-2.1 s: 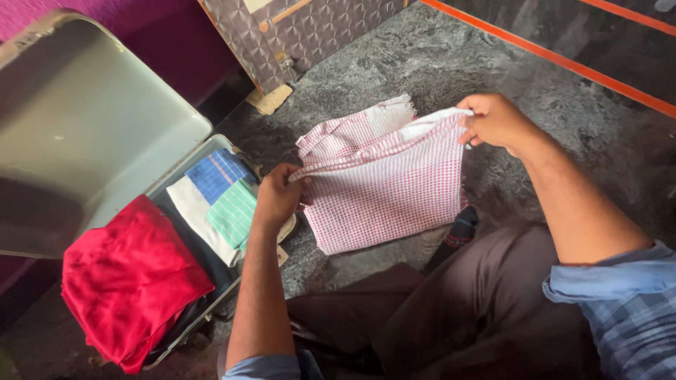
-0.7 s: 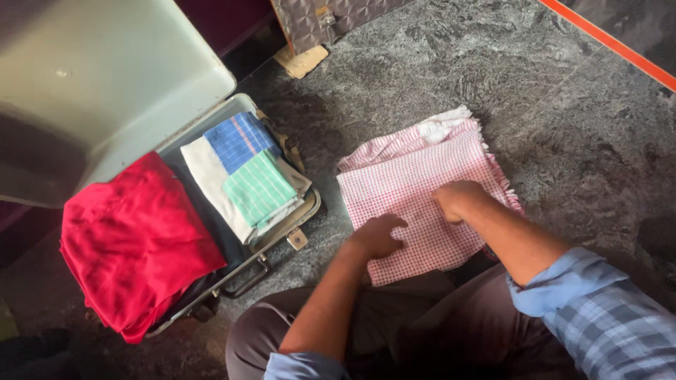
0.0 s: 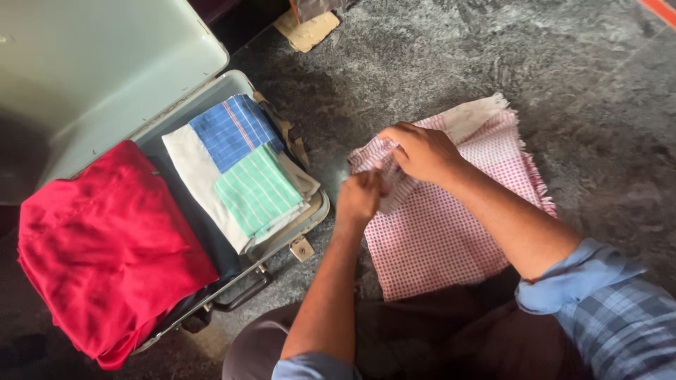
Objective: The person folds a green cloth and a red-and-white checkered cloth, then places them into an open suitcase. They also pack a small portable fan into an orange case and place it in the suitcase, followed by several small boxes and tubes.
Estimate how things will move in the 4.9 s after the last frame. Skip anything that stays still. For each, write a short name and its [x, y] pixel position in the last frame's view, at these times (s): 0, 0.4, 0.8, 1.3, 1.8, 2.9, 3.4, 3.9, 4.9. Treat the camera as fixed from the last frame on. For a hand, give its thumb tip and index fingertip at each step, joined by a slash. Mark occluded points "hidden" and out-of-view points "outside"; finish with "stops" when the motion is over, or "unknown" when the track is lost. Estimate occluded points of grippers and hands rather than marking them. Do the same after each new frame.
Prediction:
red-and-white checkered cloth: [449, 211] [453, 213] [450, 215] [448, 211] [447, 213] [446, 212] [446, 213] [450, 210] [457, 188]
left hand: [381, 172]/[381, 183] [366, 177]/[358, 161] [363, 165]/[366, 158] [371, 172]/[372, 157] [358, 157]/[369, 146] [368, 150]/[370, 155] [366, 159]/[370, 144] [365, 152]/[358, 142] [373, 150]/[370, 136]
right hand: [393, 154]/[382, 136] [380, 165]/[376, 153] [383, 167]/[372, 147] [382, 162]/[382, 145] [392, 158]/[399, 158] [380, 158]/[380, 154] [381, 151]/[384, 148] [400, 139]/[397, 131] [487, 109]/[493, 101]

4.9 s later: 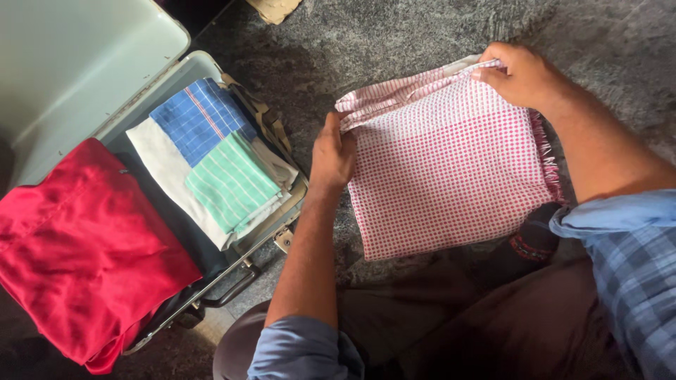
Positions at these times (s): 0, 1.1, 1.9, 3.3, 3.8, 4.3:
red-and-white checkered cloth: [444, 164] [440, 122] [425, 114] [393, 120] [404, 122] [371, 120]
left hand: [351, 130]/[347, 115] [333, 119]/[336, 116] [323, 46]/[310, 34] [379, 186]/[347, 153] [389, 190]/[370, 141] [346, 136]/[354, 130]
right hand: [474, 75]/[480, 65] [551, 70]/[541, 58] [489, 2]/outside [447, 145]/[473, 131] [456, 114]/[459, 87] [360, 178]/[366, 119]

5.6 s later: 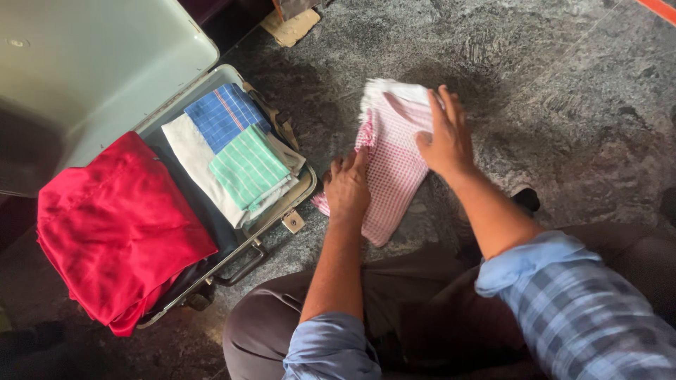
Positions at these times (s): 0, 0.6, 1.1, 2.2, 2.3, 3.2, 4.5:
red-and-white checkered cloth: [391, 158] [390, 165] [377, 164] [378, 151] [379, 149] [380, 159] [404, 165]
left hand: [356, 172]/[362, 147] [357, 172]/[355, 141] [420, 190]/[411, 153] [392, 170]/[395, 150] [391, 172]/[393, 151] [408, 203]/[410, 161] [400, 172]/[382, 145]
right hand: [419, 135]/[434, 92] [432, 121]/[442, 136] [428, 157]/[443, 110] [445, 119]/[447, 101] [438, 117]/[442, 100] [425, 116]/[437, 112] [402, 141]/[401, 115]

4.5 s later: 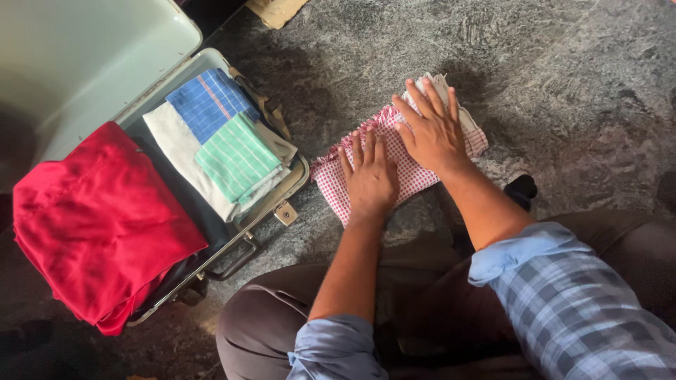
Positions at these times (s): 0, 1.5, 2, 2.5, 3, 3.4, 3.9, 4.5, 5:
red-and-white checkered cloth: [399, 153] [401, 153] [407, 151] [409, 135] [202, 174] [142, 202] [171, 186] [186, 183] [191, 186]
left hand: [395, 160]/[377, 132] [384, 160]/[356, 133] [372, 172]/[340, 165] [364, 152]/[351, 139] [137, 224]/[126, 211] [66, 248]/[60, 242] [156, 198]/[109, 178] [167, 192]/[125, 177] [173, 192]/[135, 177]
right hand: [398, 128]/[396, 100] [437, 138]/[441, 131] [449, 133]/[474, 118] [461, 110]/[472, 99] [262, 125]/[273, 92] [192, 148]/[205, 118] [197, 161]/[179, 129] [201, 161]/[193, 127] [202, 160]/[196, 128]

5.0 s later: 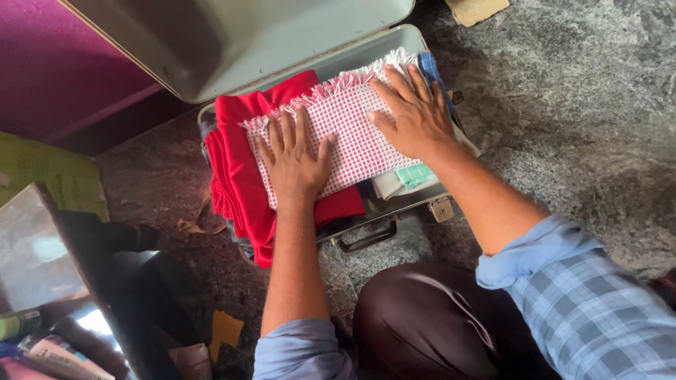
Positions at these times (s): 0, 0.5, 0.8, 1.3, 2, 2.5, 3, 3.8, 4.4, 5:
red-and-white checkered cloth: [346, 135] [379, 128] [392, 120] [370, 131] [369, 123] [358, 114] [357, 112] [358, 106] [384, 99] [381, 104]
left hand: [331, 135]/[296, 105] [365, 148]/[321, 120] [381, 162]/[339, 123] [378, 164]/[336, 127] [377, 173]/[360, 145] [347, 226]/[355, 166] [331, 204]/[351, 162] [337, 202]/[347, 162] [324, 204]/[346, 158] [328, 205]/[338, 160]
right hand: [372, 114]/[374, 80] [394, 121]/[391, 90] [412, 131]/[409, 99] [413, 130]/[410, 97] [410, 132]/[406, 94] [443, 193]/[389, 152] [436, 199]/[389, 150] [408, 194]/[366, 149] [389, 241]/[370, 231] [372, 240]/[365, 235]

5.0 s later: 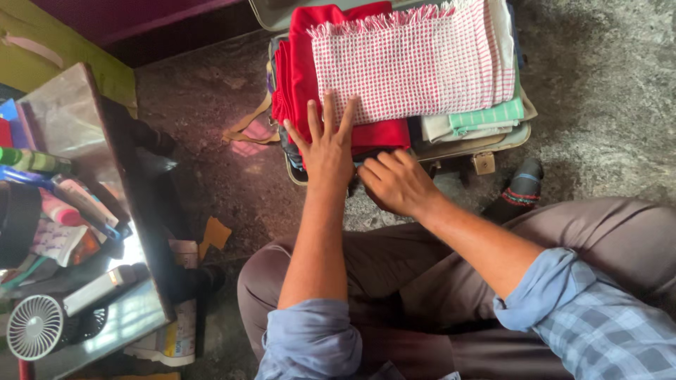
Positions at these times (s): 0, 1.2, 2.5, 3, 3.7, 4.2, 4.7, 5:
red-and-white checkered cloth: [412, 65] [430, 49] stops
orange plastic case: hidden outside outside outside outside outside [260, 144] [321, 131]
small white portable fan: [49, 322] [49, 322] [79, 346] [59, 379] outside [49, 353] stops
left hand: [337, 136]/[352, 93] [241, 225]/[221, 199] [92, 372]/[36, 372] outside outside outside [270, 230]/[242, 225] [272, 159]/[276, 156]
right hand: [370, 174]/[365, 168] [292, 214]/[274, 185] [111, 365]/[84, 343] outside outside outside [274, 164]/[275, 131] [331, 140]/[329, 111]

